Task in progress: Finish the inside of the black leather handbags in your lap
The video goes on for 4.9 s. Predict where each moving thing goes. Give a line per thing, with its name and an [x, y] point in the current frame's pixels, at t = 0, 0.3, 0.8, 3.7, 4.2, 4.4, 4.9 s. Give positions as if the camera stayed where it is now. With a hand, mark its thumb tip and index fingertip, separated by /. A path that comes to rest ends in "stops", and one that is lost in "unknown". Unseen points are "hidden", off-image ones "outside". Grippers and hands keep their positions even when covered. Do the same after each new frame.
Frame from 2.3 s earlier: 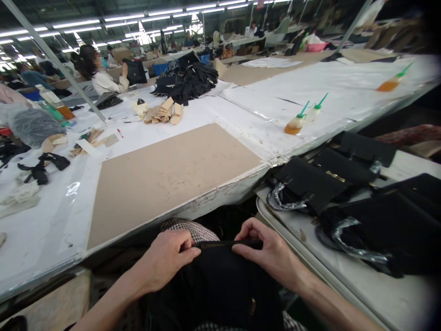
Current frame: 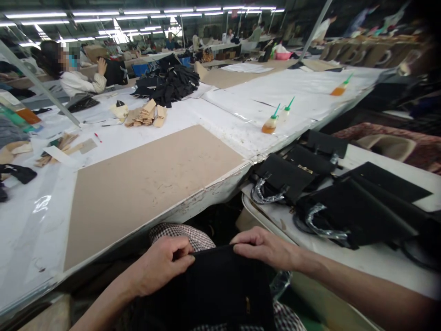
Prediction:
black leather handbag with gold zipper: [222, 286] [216, 292] [194, 308] hidden [191, 330] [211, 326] [232, 325]
left hand: [192, 257]/[182, 263] [190, 259]/[178, 263] [165, 284]/[160, 266] unknown
right hand: [235, 249]/[237, 263] [228, 244]/[246, 262] [188, 269]/[185, 266] unknown

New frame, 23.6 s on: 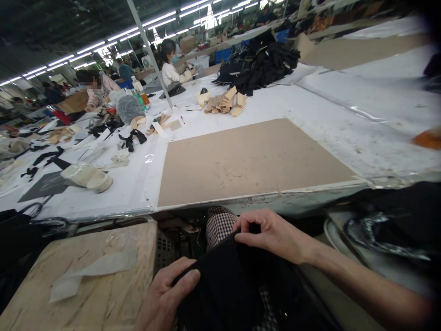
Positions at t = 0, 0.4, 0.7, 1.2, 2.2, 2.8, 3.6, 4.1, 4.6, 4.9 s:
black leather handbag with gold clasp: [234, 287] [229, 294] [230, 298] [229, 296] [273, 290] [279, 290] [277, 290] [279, 289] stops
left hand: [200, 270]/[206, 273] [212, 256]/[218, 261] [218, 255]/[210, 272] [189, 267]/[201, 252] [240, 252]/[240, 252] [244, 254]/[248, 251] [242, 252]/[247, 248] [245, 252]/[249, 249] [248, 253]/[251, 253] [248, 253]/[249, 255]
right hand: [238, 237]/[249, 241] [240, 240]/[249, 245] [242, 246]/[253, 250] [240, 243]/[249, 248] [265, 240]/[270, 243] [268, 249]/[260, 242] [264, 241]/[265, 244] [265, 238]/[272, 242] [269, 238]/[278, 242] [272, 243]/[269, 238]

